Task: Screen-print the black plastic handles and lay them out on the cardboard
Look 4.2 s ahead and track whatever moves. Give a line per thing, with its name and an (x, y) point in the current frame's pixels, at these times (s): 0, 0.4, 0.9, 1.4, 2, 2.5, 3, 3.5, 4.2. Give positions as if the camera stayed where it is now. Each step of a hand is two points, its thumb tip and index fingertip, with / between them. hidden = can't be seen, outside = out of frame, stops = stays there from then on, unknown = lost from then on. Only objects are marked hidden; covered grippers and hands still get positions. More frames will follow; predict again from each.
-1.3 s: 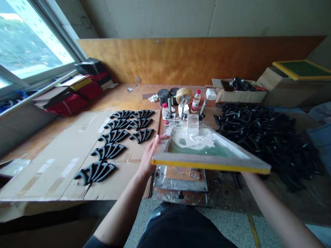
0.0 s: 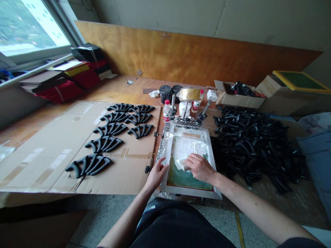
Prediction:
screen-printing frame with yellow edge: (189, 161) (190, 162) (191, 162) (191, 161) (196, 143) (189, 162) (188, 161) (188, 162) (192, 162)
ink-covered squeegee: (183, 163) (185, 147) (184, 163) (195, 134) (195, 123) (195, 123) (187, 146) (185, 166) (187, 126)
left hand: (167, 164)/(166, 158) (168, 164)/(166, 158) (168, 163)/(166, 158) (168, 161)/(164, 154) (166, 127)/(169, 131) (171, 160)/(168, 155) (168, 163)/(167, 158) (168, 163)/(167, 158) (167, 151)/(167, 149)
right hand: (189, 166)/(187, 168) (186, 149)/(186, 151) (191, 163)/(191, 166) (198, 135)/(196, 127) (223, 125)/(221, 124) (201, 134)/(203, 122) (188, 148)/(189, 148) (190, 166)/(189, 168) (198, 128)/(198, 118)

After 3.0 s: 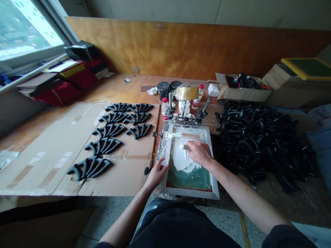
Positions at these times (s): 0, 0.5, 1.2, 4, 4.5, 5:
screen-printing frame with yellow edge: (189, 161) (187, 161) (192, 160) hidden hidden (214, 127)
ink-covered squeegee: (186, 146) (185, 167) (185, 126) stops
left hand: (167, 165)/(166, 159) (167, 165)/(166, 159) (163, 155)/(165, 151) unknown
right hand: (187, 149)/(188, 149) (190, 168)/(188, 170) (197, 127)/(197, 117) (196, 112)/(195, 111) unknown

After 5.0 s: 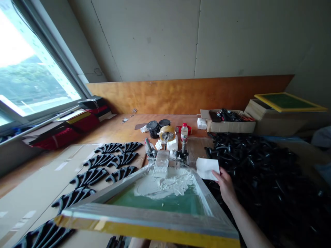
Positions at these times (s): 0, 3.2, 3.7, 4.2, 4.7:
screen-printing frame with yellow edge: (158, 196) (147, 201) stops
clear plastic bottle with red cap: (151, 149) hidden hidden (137, 227) (143, 238)
white tissue: (207, 168) hidden hidden outside outside

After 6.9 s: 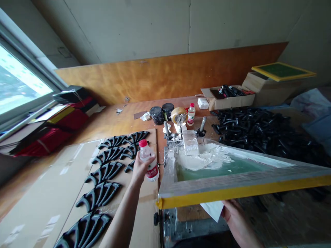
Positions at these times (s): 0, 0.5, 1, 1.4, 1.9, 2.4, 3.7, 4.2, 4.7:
screen-printing frame with yellow edge: (220, 169) (220, 169) (220, 169) (219, 164) (216, 156) (216, 156) (213, 196) stops
ink-covered squeegee: (190, 143) (190, 143) (190, 143) (190, 143) (190, 143) (190, 143) (190, 143) (192, 163) (204, 191)
clear plastic bottle with red cap: (149, 162) (161, 133) stops
white tissue: (213, 209) (204, 200) (197, 193) (192, 188) (194, 195) (197, 202) hidden hidden hidden
left hand: (154, 155)/(149, 152) (166, 133)/(161, 130) (161, 146)/(152, 142) (150, 178)/(145, 171) (151, 186)/(146, 179) (154, 184)/(150, 176) outside outside outside

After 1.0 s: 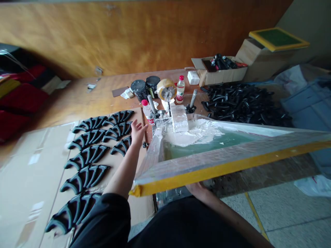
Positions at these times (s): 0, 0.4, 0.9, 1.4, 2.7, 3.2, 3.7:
screen-printing frame with yellow edge: (207, 146) (210, 138) (206, 130) (206, 130) (201, 167) stops
ink-covered squeegee: (179, 118) (179, 118) (179, 118) (179, 118) (179, 118) (181, 140) (193, 164)
white tissue: (186, 166) (181, 162) (183, 167) (186, 172) hidden hidden hidden
left hand: (148, 125)/(138, 121) (138, 157)/(132, 151) (139, 165)/(133, 159) (140, 164)/(135, 156) (181, 222)/(183, 218) (180, 220)/(182, 216) (178, 218)/(182, 218)
right hand: (180, 173)/(175, 168) (184, 172)/(175, 165) (182, 175)/(175, 170) (185, 180)/(177, 179) (217, 130)/(215, 127) (179, 145)/(182, 139) (195, 171)/(197, 163)

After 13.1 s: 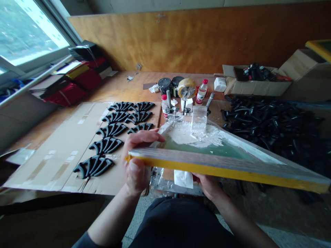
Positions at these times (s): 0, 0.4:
screen-printing frame with yellow edge: (209, 147) (211, 140)
left hand: (134, 163)/(156, 142) (150, 151)/(142, 118)

